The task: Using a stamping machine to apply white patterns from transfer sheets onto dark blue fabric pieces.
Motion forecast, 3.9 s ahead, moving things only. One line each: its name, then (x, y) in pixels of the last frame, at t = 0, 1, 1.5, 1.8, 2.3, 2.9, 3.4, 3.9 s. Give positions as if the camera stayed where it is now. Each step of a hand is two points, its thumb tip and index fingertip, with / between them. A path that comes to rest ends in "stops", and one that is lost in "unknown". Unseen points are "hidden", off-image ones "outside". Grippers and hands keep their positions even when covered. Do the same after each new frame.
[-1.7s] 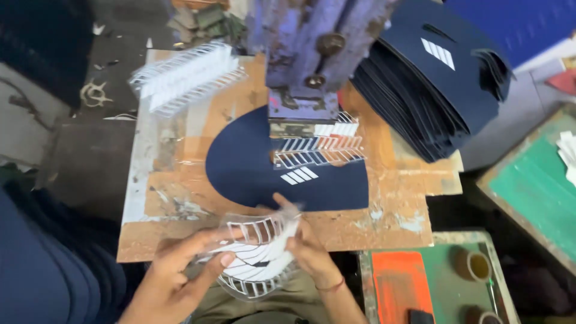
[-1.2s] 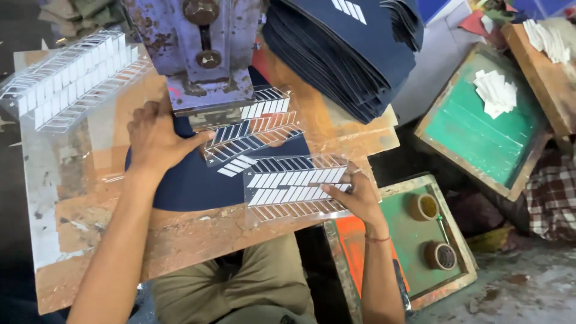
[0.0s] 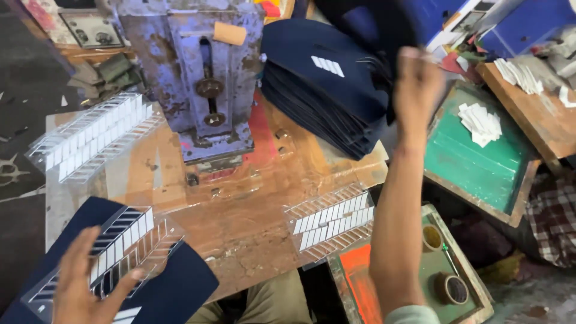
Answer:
dark blue fabric piece: (112, 270) (91, 295) stops
dark blue fabric piece: (373, 27) (222, 206) (226, 207) (224, 204) (225, 211) (228, 210) (228, 209) (224, 204)
clear transfer sheet with white stripes: (108, 257) (93, 277) stops
clear transfer sheet with white stripes: (331, 222) (331, 222) (359, 228) (370, 234) (254, 177) stops
left hand: (136, 269)/(91, 233) (213, 190)/(185, 158) (220, 225)/(201, 195) (221, 225)/(204, 193) (223, 223)/(202, 192) (224, 220)/(208, 189) (225, 221)/(211, 189) (172, 228)/(145, 199)
right hand: (397, 64)/(397, 63) (250, 188)/(256, 157) (382, 229)/(385, 225) (382, 239)/(387, 230) (281, 171)/(282, 160) (279, 157)/(280, 148) (280, 155)/(280, 147) (291, 163)/(293, 149)

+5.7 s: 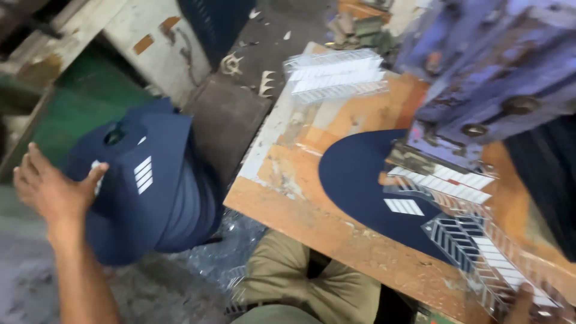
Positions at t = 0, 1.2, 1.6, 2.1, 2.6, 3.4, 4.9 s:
dark blue fabric piece: (383, 189) (259, 188) (270, 185) stops
dark blue fabric piece: hidden outside (372, 224) (381, 189) (379, 194) (394, 192) (389, 197)
clear transfer sheet with white stripes: (491, 261) (493, 304) (493, 304) (493, 304) (493, 304) (368, 192) (407, 175)
clear transfer sheet with white stripes: (441, 184) (263, 178) (268, 177) stops
left hand: (119, 169)/(57, 146) (234, 180)/(214, 143) (346, 169)/(355, 157) (378, 175)/(377, 124) (378, 184)/(371, 146) (368, 200)/(377, 161) (370, 184)/(379, 165)
right hand: (517, 293)/(531, 294) outside (434, 292)/(417, 267) (422, 202)/(444, 177) (453, 242)/(495, 230) (413, 214)/(412, 210) (448, 183)/(451, 176)

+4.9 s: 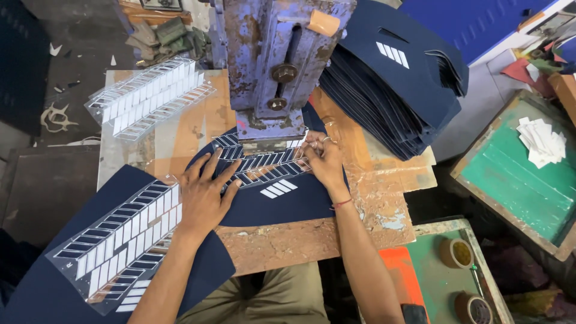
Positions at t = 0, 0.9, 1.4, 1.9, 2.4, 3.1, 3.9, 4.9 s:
dark blue fabric piece: (117, 257) (144, 280) (220, 239) (191, 259) outside stops
dark blue fabric piece: (261, 184) (259, 185) (259, 185) (259, 185) (259, 185) (256, 184) (120, 250) (120, 250)
dark blue fabric piece: (396, 52) (396, 52) (396, 52) (396, 52) (396, 52) (396, 52) (294, 165) (258, 183)
clear transfer sheet with white stripes: (265, 157) (259, 153) (259, 153) (259, 153) (259, 153) (262, 157) (93, 255) (93, 255)
clear transfer sheet with white stripes: (121, 243) (163, 284) (225, 243) (352, 189) (360, 181) (388, 213) stops
left hand: (239, 182)/(238, 161) (79, 323)/(70, 295) (212, 187)/(212, 195) (171, 257)/(165, 220) outside (250, 161)/(218, 125) (155, 180)/(179, 161) (250, 172)/(222, 135)
right hand: (305, 144)/(304, 136) (295, 239)/(309, 184) (276, 270)/(277, 267) (392, 204)/(398, 201) (388, 196)/(396, 195) (408, 152)/(447, 125) (340, 223)/(328, 203) (329, 189)/(344, 169)

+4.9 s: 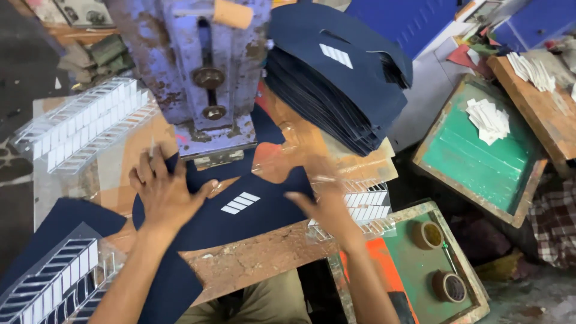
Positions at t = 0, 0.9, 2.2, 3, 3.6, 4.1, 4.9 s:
dark blue fabric piece: (90, 270) (90, 270) (90, 270) (124, 300) (197, 270) (162, 301) hidden
dark blue fabric piece: (223, 198) (218, 209) (220, 202) (209, 209) stops
clear transfer sheet with white stripes: (59, 283) (59, 283) (59, 283) (128, 317) outside (330, 191) (315, 192)
clear transfer sheet with white stripes: (356, 212) (219, 186) (221, 173) (211, 176) stops
left hand: (216, 186)/(181, 152) (215, 221)/(167, 173) (207, 210)/(187, 181) (101, 321)/(80, 299) (184, 211)/(190, 210) (163, 273)/(150, 231) (184, 181)/(126, 140)
right hand: (297, 193)/(310, 171) (265, 178)/(264, 164) (266, 158)/(268, 149) (252, 265)/(262, 209) outside (370, 186)/(372, 187) (362, 192)/(365, 182)

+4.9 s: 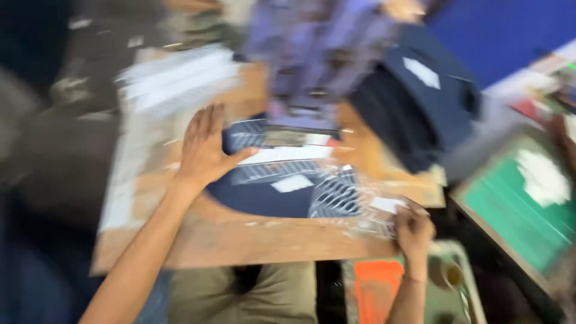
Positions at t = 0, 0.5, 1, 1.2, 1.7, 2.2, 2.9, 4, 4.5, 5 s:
dark blue fabric piece: (275, 180) (255, 192) (153, 205) (168, 205) (168, 205) (168, 205) (168, 205) (168, 205) (168, 205) (136, 242)
dark blue fabric piece: (425, 72) (425, 72) (500, 62) (279, 211) (278, 170) (282, 176) (297, 169) (290, 181) (301, 179) (302, 180)
clear transfer sheet with white stripes: (356, 200) (384, 220) (384, 220) (384, 220) (384, 220) (384, 220) (232, 183) (259, 157) (264, 159) (254, 153)
clear transfer sheet with white stripes: (279, 153) (248, 168) (124, 205) (150, 210) (150, 210) (150, 210) (150, 210) (150, 210) (150, 210) (121, 245)
left hand: (250, 155)/(213, 105) (230, 168)/(206, 136) (185, 204)/(180, 157) (231, 174)/(238, 154) (264, 157)/(241, 116) (269, 177)/(249, 145) (259, 203)/(249, 171) (266, 198)/(258, 166) (267, 198)/(260, 165) (101, 242)/(74, 223)
right hand: (403, 211)/(407, 203) (409, 111)/(445, 82) (447, 166)/(445, 146) (321, 263)/(308, 247) (303, 168)/(315, 142) (360, 206)/(371, 203) (254, 175)/(247, 163) (303, 158)/(304, 147) (303, 159)/(305, 148) (310, 231)/(317, 207)

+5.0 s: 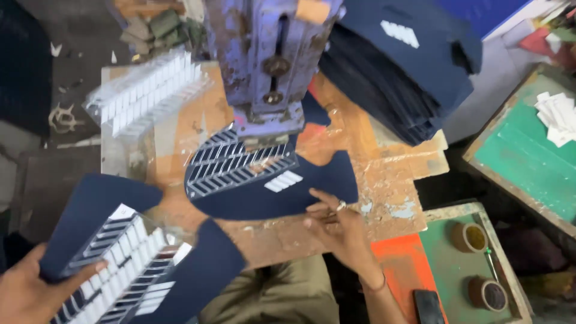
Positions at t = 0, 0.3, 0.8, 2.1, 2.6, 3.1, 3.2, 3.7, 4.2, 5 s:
dark blue fabric piece: (135, 261) (218, 251) (232, 241) hidden hidden hidden hidden hidden hidden hidden
dark blue fabric piece: (265, 180) (265, 180) (265, 180) (256, 175) (217, 200) (144, 234) stops
dark blue fabric piece: (405, 36) (405, 36) (405, 36) (405, 36) (405, 36) (325, 152) (267, 206) (258, 170) (264, 173) (278, 165)
clear transfer sheet with white stripes: (241, 162) (241, 162) (241, 162) (245, 157) (192, 193) (93, 257) stops
clear transfer sheet with white stripes: (121, 265) (211, 248) outside (377, 192) (397, 204) (397, 204) (397, 204) (397, 204) (397, 204) (183, 199)
left hand: (103, 264)/(75, 251) (213, 216)/(211, 211) (224, 184)/(225, 194) (257, 148)/(218, 101) (200, 190)/(161, 158) (166, 183)/(182, 158) (206, 178)/(216, 156) (248, 155)/(217, 114) (256, 159)/(229, 126) (255, 199)/(247, 165)
right hand: (306, 222)/(310, 197) (264, 220)/(266, 173) outside (416, 184)/(423, 184) (381, 71)/(413, 26) (373, 198)/(350, 177) (322, 249)/(303, 228) (290, 156)/(295, 125) (318, 168)/(332, 136) (248, 184)/(243, 178)

